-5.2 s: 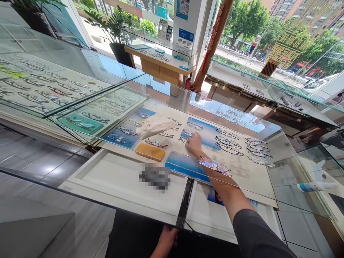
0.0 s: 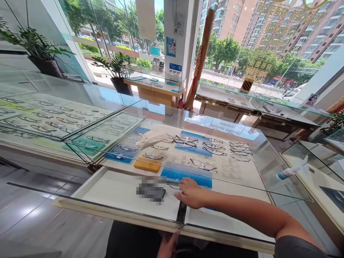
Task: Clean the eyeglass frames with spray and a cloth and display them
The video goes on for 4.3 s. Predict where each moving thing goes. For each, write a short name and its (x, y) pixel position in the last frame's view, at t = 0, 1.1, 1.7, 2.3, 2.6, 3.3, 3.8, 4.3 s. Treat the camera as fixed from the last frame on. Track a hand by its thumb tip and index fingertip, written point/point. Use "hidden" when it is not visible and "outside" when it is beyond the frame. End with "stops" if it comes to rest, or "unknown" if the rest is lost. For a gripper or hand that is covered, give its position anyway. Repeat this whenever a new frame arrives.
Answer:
beige cleaning cloth: (152, 139) (152, 139) (152, 139) (152, 139) (149, 137) (115, 134) stops
dark thin-framed eyeglasses: (171, 183) (184, 132) (188, 133) stops
wide white glass-fronted drawer: (126, 195) (126, 195) (126, 195) (126, 195) (126, 195) (126, 195) (157, 180) (148, 175)
white glass-fronted drawer with blue card: (228, 219) (228, 219) (228, 219) (227, 215) (231, 217) (229, 215) (223, 205) (221, 196)
left hand: (181, 227)/(177, 230) (182, 227)/(178, 228) (187, 252)/(182, 255) (156, 148)/(154, 136) (148, 138)/(147, 136) (126, 198)/(122, 174) (145, 167)/(138, 149) (163, 167)/(149, 151)
right hand: (174, 194)/(176, 189) (182, 128)/(187, 134) (168, 169)/(168, 171) (180, 222)/(180, 222) (196, 243)/(190, 224) (254, 233)/(267, 204) (246, 202)/(259, 182) (242, 189)/(251, 176)

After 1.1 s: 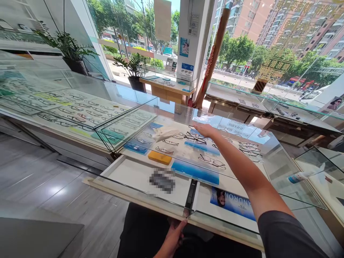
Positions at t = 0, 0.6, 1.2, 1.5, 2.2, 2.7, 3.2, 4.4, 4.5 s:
beige cleaning cloth: (168, 133) (168, 133) (168, 133) (162, 131) (133, 126) stops
wide white glass-fronted drawer: (145, 185) (145, 185) (145, 185) (145, 185) (145, 185) (171, 168) (163, 163) stops
white glass-fronted drawer with blue card: (228, 210) (228, 210) (233, 207) (237, 210) (235, 210) (229, 200) (227, 192) (230, 192) (230, 192)
left hand: (188, 217)/(183, 217) (193, 238)/(187, 240) (169, 141)/(168, 131) (161, 132)/(160, 130) (144, 181)/(143, 160) (160, 157)/(154, 141) (174, 159)/(162, 143) (209, 160)/(208, 163) (209, 160)/(207, 162)
right hand: (193, 125)/(196, 131) (181, 159)/(180, 162) (189, 208)/(188, 209) (203, 228)/(198, 212) (258, 230)/(274, 204) (252, 201)/(267, 182) (249, 188)/(259, 176) stops

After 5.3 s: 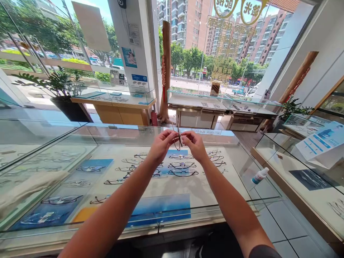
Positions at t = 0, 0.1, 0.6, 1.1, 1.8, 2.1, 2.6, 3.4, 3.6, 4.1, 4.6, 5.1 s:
small spray bottle: (260, 176) (260, 176) (260, 176) (260, 176) (260, 176) (260, 176) (260, 176) (260, 176) (260, 176) (246, 168) (158, 141) (150, 143)
thin-rimmed eyeglasses: (178, 138) (178, 137) (180, 139) (179, 135) (188, 139) (181, 139) (180, 138) (235, 145) (303, 169) (312, 164) (191, 130) (182, 138)
left hand: (177, 132)/(175, 135) (177, 134)/(175, 137) (179, 138)/(178, 141) (177, 138)/(175, 140) (183, 143)/(182, 146) (179, 138)/(177, 141) (179, 139)/(178, 141) (211, 135)/(209, 134) (257, 165)/(247, 151) (254, 163)/(242, 160) (156, 125)/(162, 143) (141, 126)/(151, 151)
right hand: (181, 136)/(181, 136) (181, 139)/(180, 139) (180, 144)/(182, 147) (201, 132)/(201, 131) (186, 142)/(190, 136) (192, 142)/(197, 131) (182, 146)/(182, 138) (230, 158)/(225, 150) (288, 174)/(277, 165) (304, 175)/(288, 166) (188, 137)/(183, 136) (181, 143)/(175, 145)

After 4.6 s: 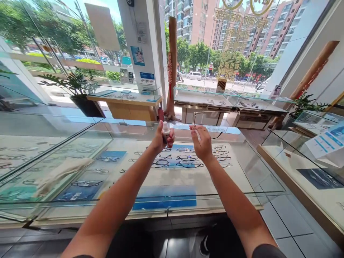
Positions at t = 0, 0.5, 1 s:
small spray bottle: (166, 135) (159, 136) (169, 140)
thin-rimmed eyeglasses: (197, 125) (187, 132) (180, 138)
left hand: (165, 120)/(170, 137) (151, 120)/(160, 143) (171, 129)/(169, 147)
right hand: (194, 131)/(189, 130) (187, 137)/(181, 139) (182, 140)/(176, 145)

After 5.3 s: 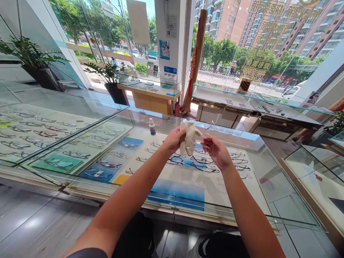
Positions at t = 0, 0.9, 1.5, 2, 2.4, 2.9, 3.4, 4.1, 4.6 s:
beige cleaning cloth: (189, 138) (189, 143) (188, 143) (193, 144) (192, 145) (193, 150) (198, 144) (201, 144) (199, 146)
thin-rimmed eyeglasses: (207, 135) (202, 136) (198, 139) (198, 141) (198, 142) (200, 145) (203, 138) (209, 138) (205, 140)
left hand: (190, 127)/(190, 128) (195, 134)/(192, 134) (196, 136)/(192, 135) (200, 141)/(197, 139) (201, 144)/(198, 141) (200, 138)/(197, 145) (205, 141)/(202, 136) (207, 138)/(205, 136) (202, 133)/(200, 141)
right hand: (211, 137)/(204, 140) (209, 139)/(200, 142) (202, 144)/(193, 150) (201, 144)/(194, 150) (200, 144)/(193, 150) (201, 147)/(196, 155) (207, 140)/(204, 146) (209, 142)/(207, 146) (205, 146)/(203, 149)

